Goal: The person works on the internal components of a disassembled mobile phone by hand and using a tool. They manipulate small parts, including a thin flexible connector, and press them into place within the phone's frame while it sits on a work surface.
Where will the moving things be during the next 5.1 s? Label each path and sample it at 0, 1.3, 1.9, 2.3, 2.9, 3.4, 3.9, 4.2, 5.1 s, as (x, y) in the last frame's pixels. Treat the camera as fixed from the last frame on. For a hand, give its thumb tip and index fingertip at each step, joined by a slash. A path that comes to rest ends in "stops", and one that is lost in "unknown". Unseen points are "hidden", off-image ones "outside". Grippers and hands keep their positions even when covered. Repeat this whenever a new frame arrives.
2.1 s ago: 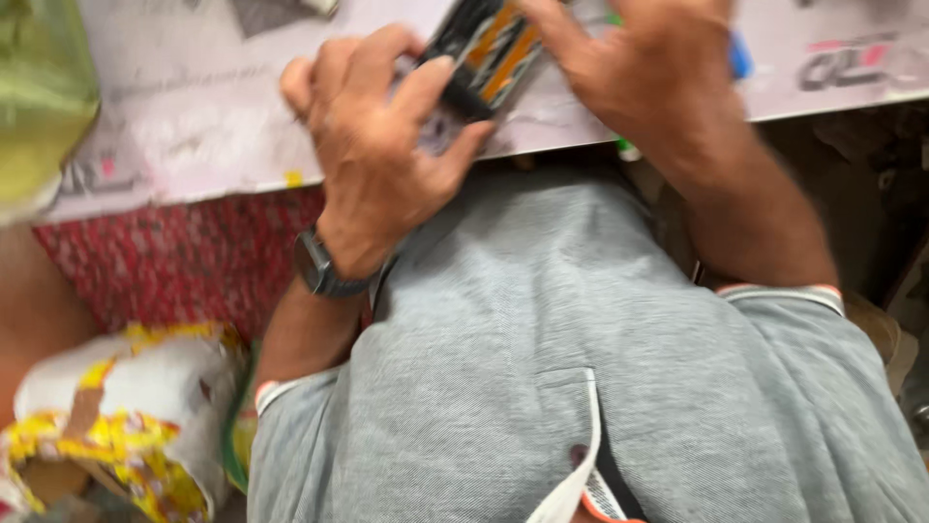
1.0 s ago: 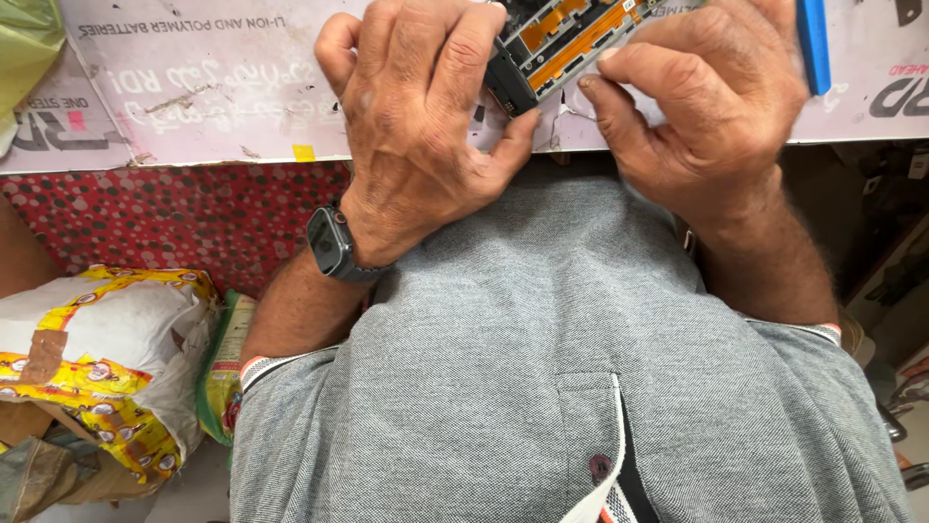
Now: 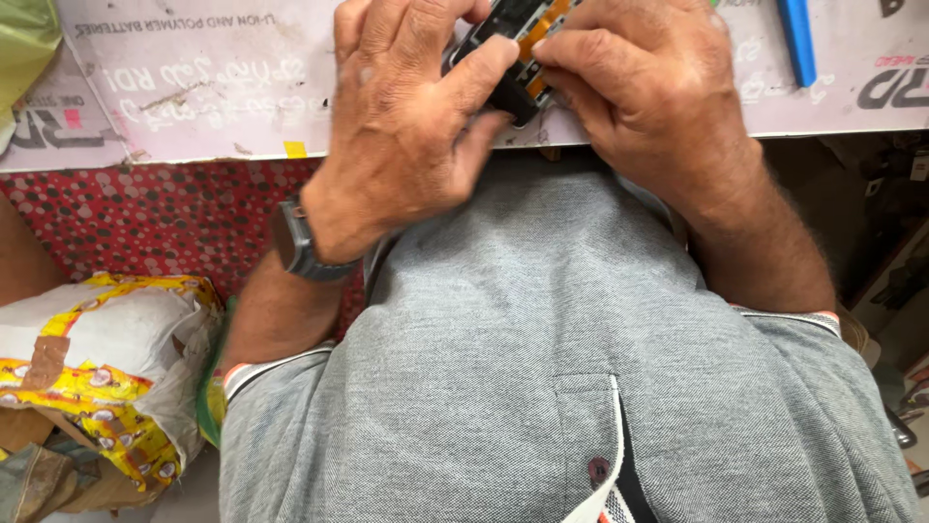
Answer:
opened phone frame with orange flex cables: (530, 32) (549, 37) (548, 39) (548, 40) (544, 41) (547, 43) (547, 41) (546, 43) outside
left hand: (490, 122)/(499, 58) (451, 92)/(479, 82) (451, 92)/(480, 78) (442, 98)/(472, 87) (442, 98)/(472, 87) (444, 99)/(473, 88) (445, 98)/(473, 85) (448, 98)/(477, 84) (458, 93)/(485, 77)
right hand: (563, 73)/(562, 60) (555, 120)/(554, 98) (548, 119)/(554, 98) (548, 123)/(559, 98) (542, 123)/(551, 109) (544, 119)/(545, 107) (571, 113)/(564, 88) (569, 101)/(564, 86) (535, 100)/(538, 82)

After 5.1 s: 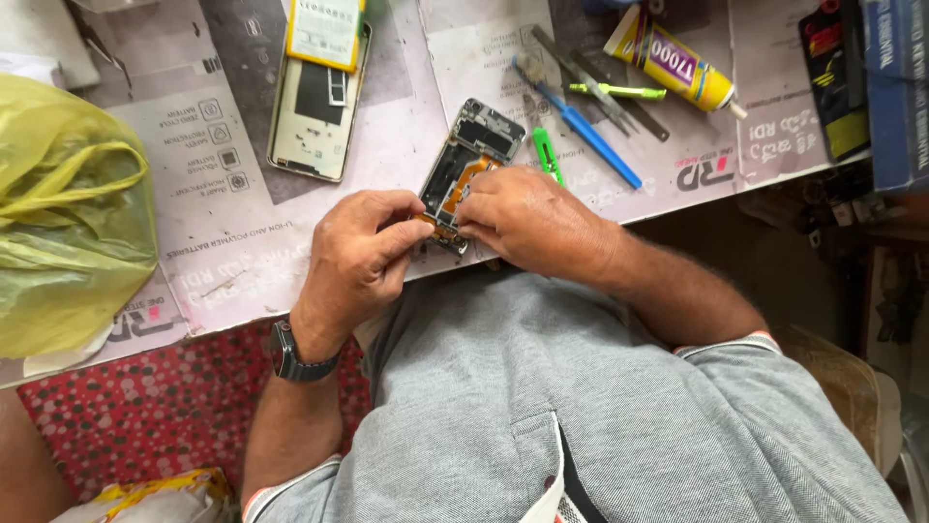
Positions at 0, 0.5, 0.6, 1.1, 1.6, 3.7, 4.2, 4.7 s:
opened phone frame with orange flex cables: (469, 171) (481, 168) (477, 179) (460, 208) (456, 204) (453, 122) (485, 179) (463, 191)
left hand: (413, 238)/(425, 226) (414, 235)/(426, 227) (416, 226)/(424, 221) (391, 245)/(404, 240) (389, 234)/(398, 219) (411, 179)/(409, 174) (437, 228)/(440, 222) (421, 219)/(428, 208)
right hand: (466, 232)/(465, 221) (473, 233)/(473, 219) (484, 223)/(484, 209) stops

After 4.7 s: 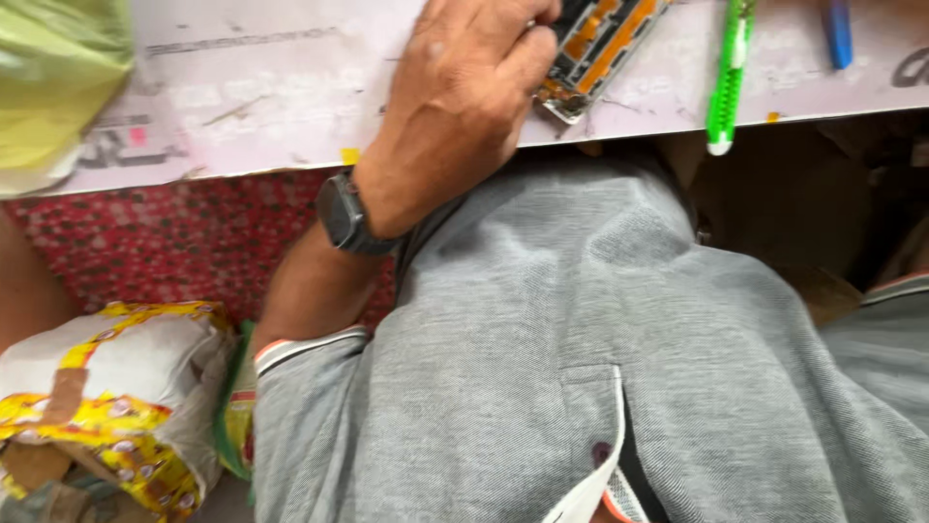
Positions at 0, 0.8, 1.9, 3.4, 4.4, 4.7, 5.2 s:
green utility knife: (730, 70) (730, 70) (730, 70) (790, 158) (701, 181) (703, 181) (692, 183)
left hand: (525, 69)/(542, 53) (507, 64)/(548, 12) (512, 61)/(539, 10) (558, 116)/(545, 4) (550, 79)/(536, 23) (554, 79)/(535, 21) (558, 79)/(535, 21)
right hand: (665, 62)/(676, 29) (585, 137)/(603, 81) (568, 118)/(592, 85) (737, 157)/(719, 91) (630, 142)/(661, 130) (626, 146)/(658, 134) (619, 149)/(649, 135)

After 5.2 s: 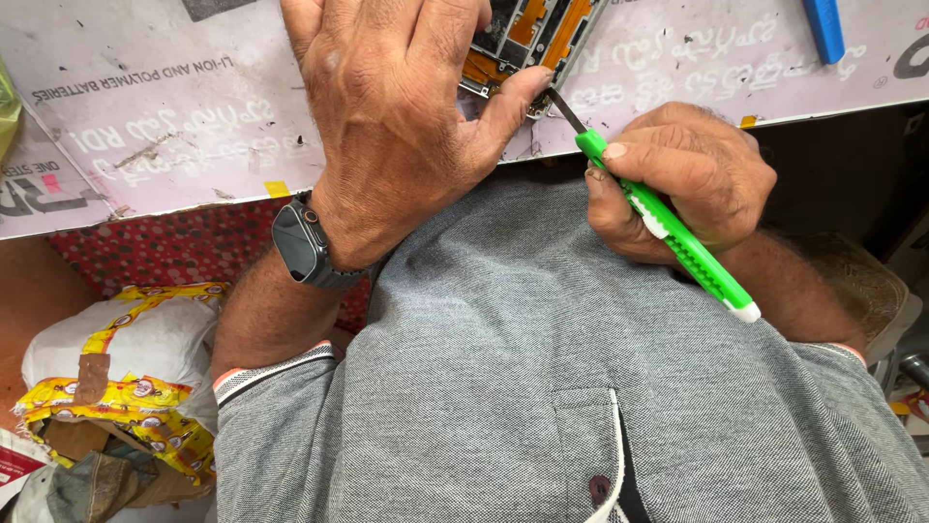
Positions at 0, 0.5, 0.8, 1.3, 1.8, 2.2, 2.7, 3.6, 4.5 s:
green utility knife: (663, 222) (672, 220) (663, 218) (675, 211) (669, 210) (669, 211) (696, 189) (699, 177) (703, 189)
left hand: (513, 82)/(474, 23) (511, 82)/(475, 30) (509, 82)/(473, 30) (497, 82)/(474, 33) (495, 78)/(471, 38) (493, 80)/(468, 44) (486, 80)/(468, 46) (486, 79)/(465, 45) (480, 73)/(465, 45)
right hand: (589, 158)/(620, 148) (592, 161)/(629, 150) (586, 157)/(619, 149) (597, 145)/(636, 139) (591, 152)/(628, 142) (589, 153)/(623, 141) (603, 138)/(627, 125) (601, 135)/(616, 119) (609, 135)/(634, 122)

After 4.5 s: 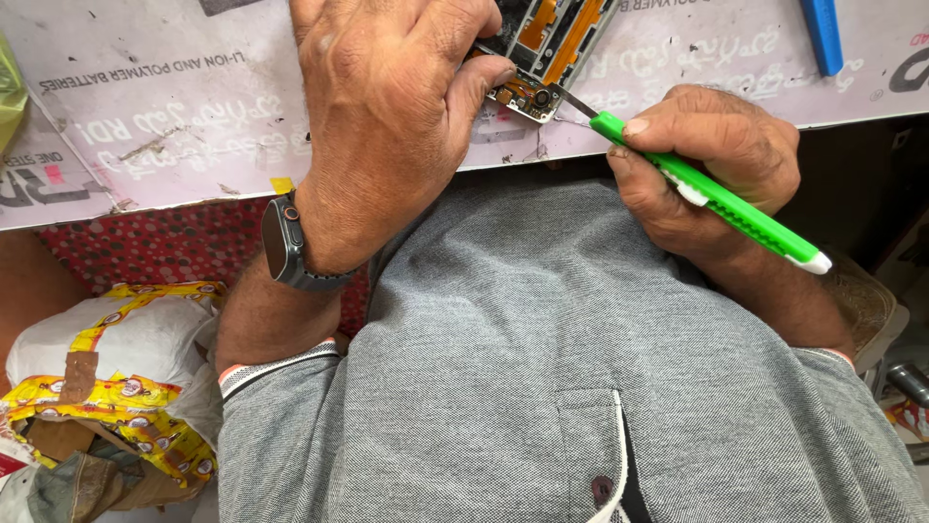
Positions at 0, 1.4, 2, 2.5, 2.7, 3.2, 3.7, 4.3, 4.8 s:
opened phone frame with orange flex cables: (559, 29) (539, 32) (545, 27) (544, 9) (544, 5) (552, 11) (536, 25) (543, 28) (558, 9)
green utility knife: (705, 190) (666, 192) (683, 191) (646, 133) (644, 135) (647, 143) (753, 56) (737, 3) (737, 3)
left hand: (490, 72)/(478, 44) (446, 49)/(470, 10) (463, 52)/(461, 34) (447, 60)/outside (448, 61)/outside (452, 64)/outside (448, 59)/(458, 11) (462, 51)/(450, 5) (399, 134)/(397, 74)
right hand: (615, 137)/(640, 124) (580, 144)/(597, 129) (585, 139)/(611, 120) (546, 96)/(569, 67) (548, 97)/(564, 65) (556, 106)/(570, 81) (727, 67)/(704, 54) (548, 146)/(526, 66) (545, 146)/(530, 61)

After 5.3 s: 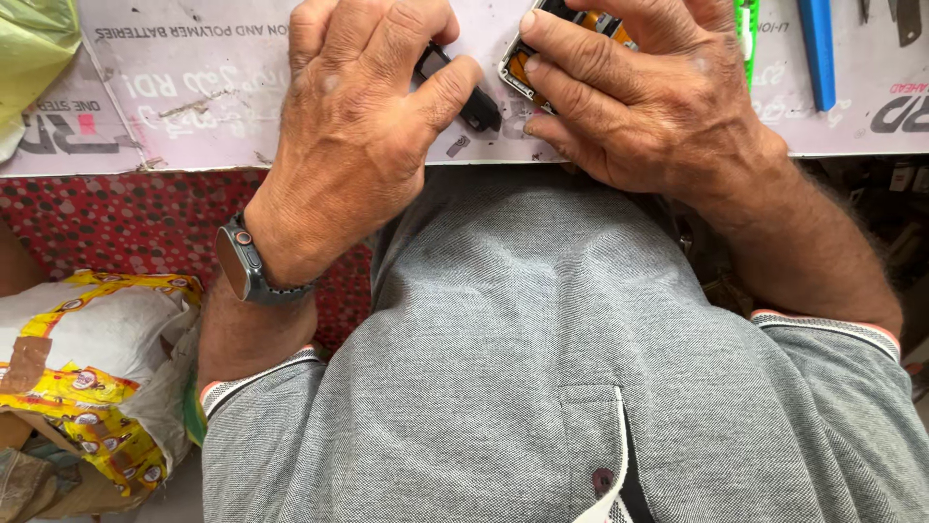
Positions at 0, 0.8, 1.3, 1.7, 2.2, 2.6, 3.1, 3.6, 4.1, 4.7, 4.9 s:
opened phone frame with orange flex cables: (588, 29) (578, 29) outside stops
small black speaker module: (462, 92) (488, 71) (544, 82) (561, 80) (595, 63) (584, 63) (583, 61) (591, 58) (578, 75) stops
left hand: (427, 106)/(458, 76) (429, 79)/(465, 29) (488, 98)/(520, 42) (506, 94)/(533, 42) (459, 25)/outside (539, 50)/(554, 20) (532, 49)/(545, 19) (536, 60)/(551, 29) (523, 62)/(557, 39) (531, 52)/(527, 5) (531, 68)/(542, 28)
right hand: (568, 125)/(559, 72) (563, 99)/(549, 48) (573, 110)/(582, 71) (584, 99)/(599, 87) (626, 95)/(653, 75) (627, 81)/(651, 49) (577, 80)/(617, 36) (597, 78)/(634, 41) (569, 97)/(623, 70) (584, 85)/(617, 53) (599, 75)/(634, 30)

